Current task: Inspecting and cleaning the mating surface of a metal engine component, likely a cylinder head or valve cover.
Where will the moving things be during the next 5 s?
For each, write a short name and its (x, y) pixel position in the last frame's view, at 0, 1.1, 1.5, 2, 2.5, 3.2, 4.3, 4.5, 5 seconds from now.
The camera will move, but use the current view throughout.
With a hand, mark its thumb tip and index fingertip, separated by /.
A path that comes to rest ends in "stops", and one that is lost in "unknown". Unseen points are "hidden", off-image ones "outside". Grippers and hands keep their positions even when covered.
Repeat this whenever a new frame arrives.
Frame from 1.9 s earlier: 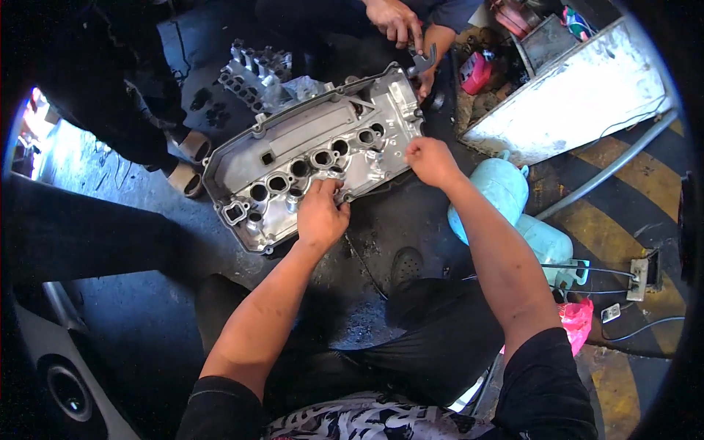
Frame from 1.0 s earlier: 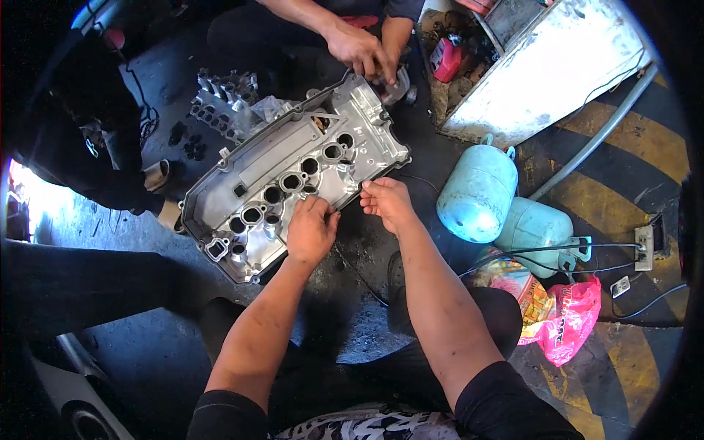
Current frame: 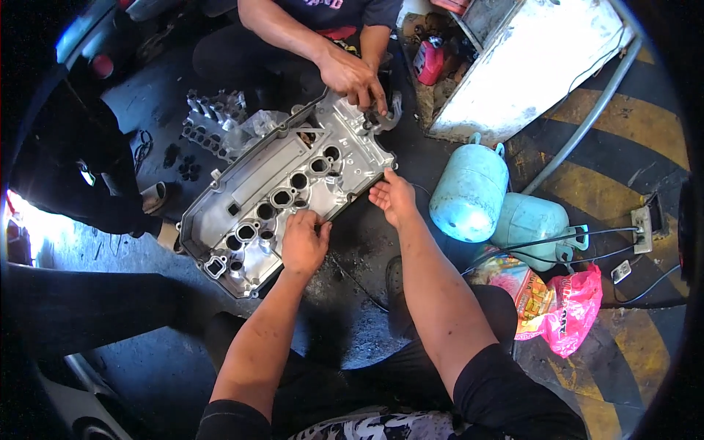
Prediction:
left hand: (326, 226)/(320, 224) (335, 217)/(327, 213) (349, 203)/(348, 195) (349, 202)/(347, 195) (349, 202)/(348, 195) (350, 203)/(349, 196) (349, 201)/(348, 196) (348, 197)/(345, 193) (350, 195)/(342, 193)
right hand: (380, 168)/(378, 177) (372, 174)/(373, 180) (384, 169)/(385, 171) (391, 169)/(393, 169) (389, 167)/(389, 168) (395, 152)/(394, 157) (387, 166)/(389, 162) (384, 168)/(388, 163) (377, 168)/(382, 163)

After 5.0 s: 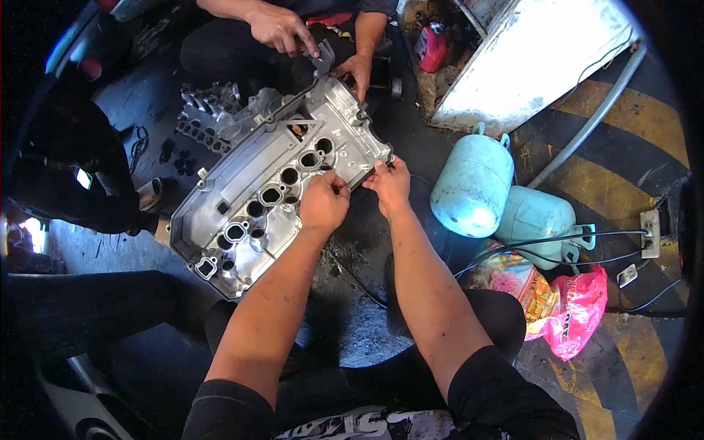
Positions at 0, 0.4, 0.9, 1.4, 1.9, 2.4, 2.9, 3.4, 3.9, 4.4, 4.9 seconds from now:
silver metal valve cover: (278, 185) (275, 186) (277, 186) (269, 191) (265, 195) (269, 200) (273, 197) (274, 194) (267, 198) stops
left hand: (343, 190)/(336, 188) (337, 193)/(334, 189) (232, 263)/(231, 258) (214, 278)/(207, 282) (184, 251)/(190, 254) (179, 232)/(182, 237) (172, 245)/(183, 251) (244, 297)/(247, 300) (249, 291)/(247, 295) (239, 295)/(245, 295) (225, 296)/(232, 296)
right hand: (373, 160)/(379, 155) (359, 173)/(380, 162) (343, 184)/(354, 179) (318, 210)/(321, 218) (309, 213)/(321, 214) (279, 253)/(289, 259) (259, 269)/(265, 275) (258, 296)/(265, 291) (270, 267)/(272, 261) (262, 278)/(264, 266) (257, 282)/(262, 267)

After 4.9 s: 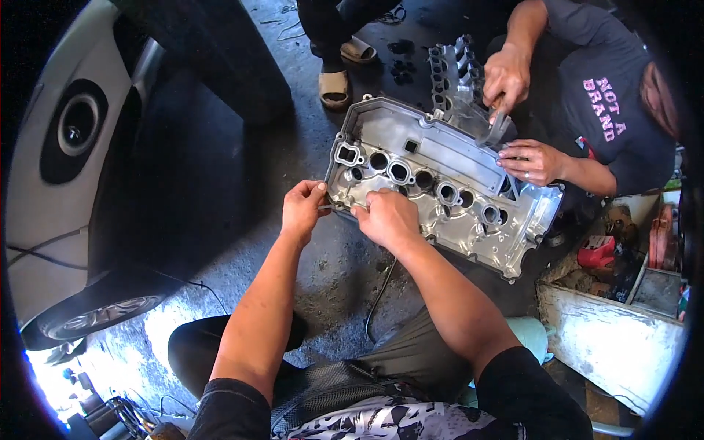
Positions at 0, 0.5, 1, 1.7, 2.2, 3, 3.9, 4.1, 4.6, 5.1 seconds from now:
left hand: (325, 182)/(327, 188) (323, 179)/(322, 192) (335, 196)/(337, 209) (340, 198)/(347, 210) stops
right hand: (358, 211)/(372, 208) (356, 211)/(370, 209) (357, 213)/(372, 205) (347, 304)/(348, 291) (393, 225)/(396, 222) stops

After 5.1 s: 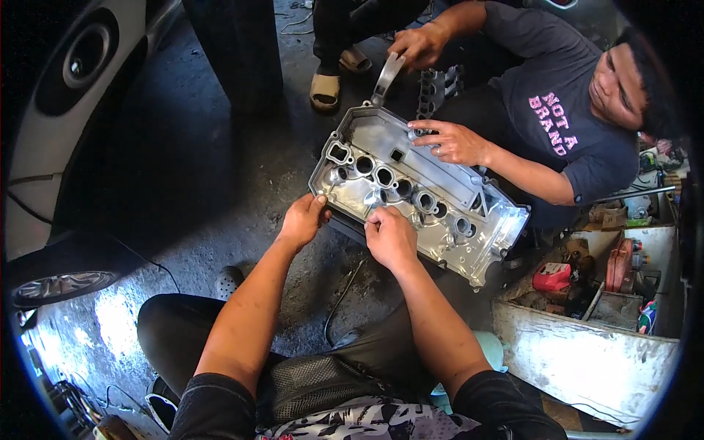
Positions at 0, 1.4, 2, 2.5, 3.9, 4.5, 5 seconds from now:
left hand: (322, 197)/(325, 210) (322, 196)/(325, 210) (323, 196)/(327, 209) (322, 196)/(325, 210) (329, 211)/(334, 212) (213, 158)/(213, 151) (199, 190)/(196, 185)
right hand: (372, 224)/(374, 223) (371, 224)/(375, 223) (372, 224)/(376, 223) (371, 223)/(375, 223) (370, 223)/(373, 223) (325, 314)/(328, 304) (318, 325)/(319, 315)

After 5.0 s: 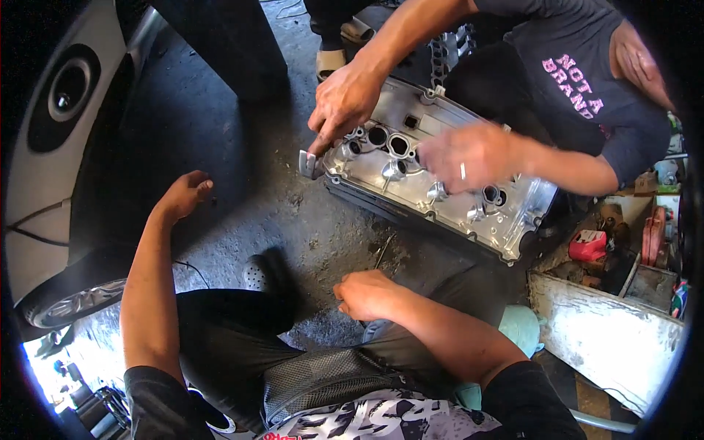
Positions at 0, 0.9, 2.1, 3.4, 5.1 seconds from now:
left hand: (212, 184)/(210, 180) (216, 179)/(214, 174) (219, 172)/(217, 171) stops

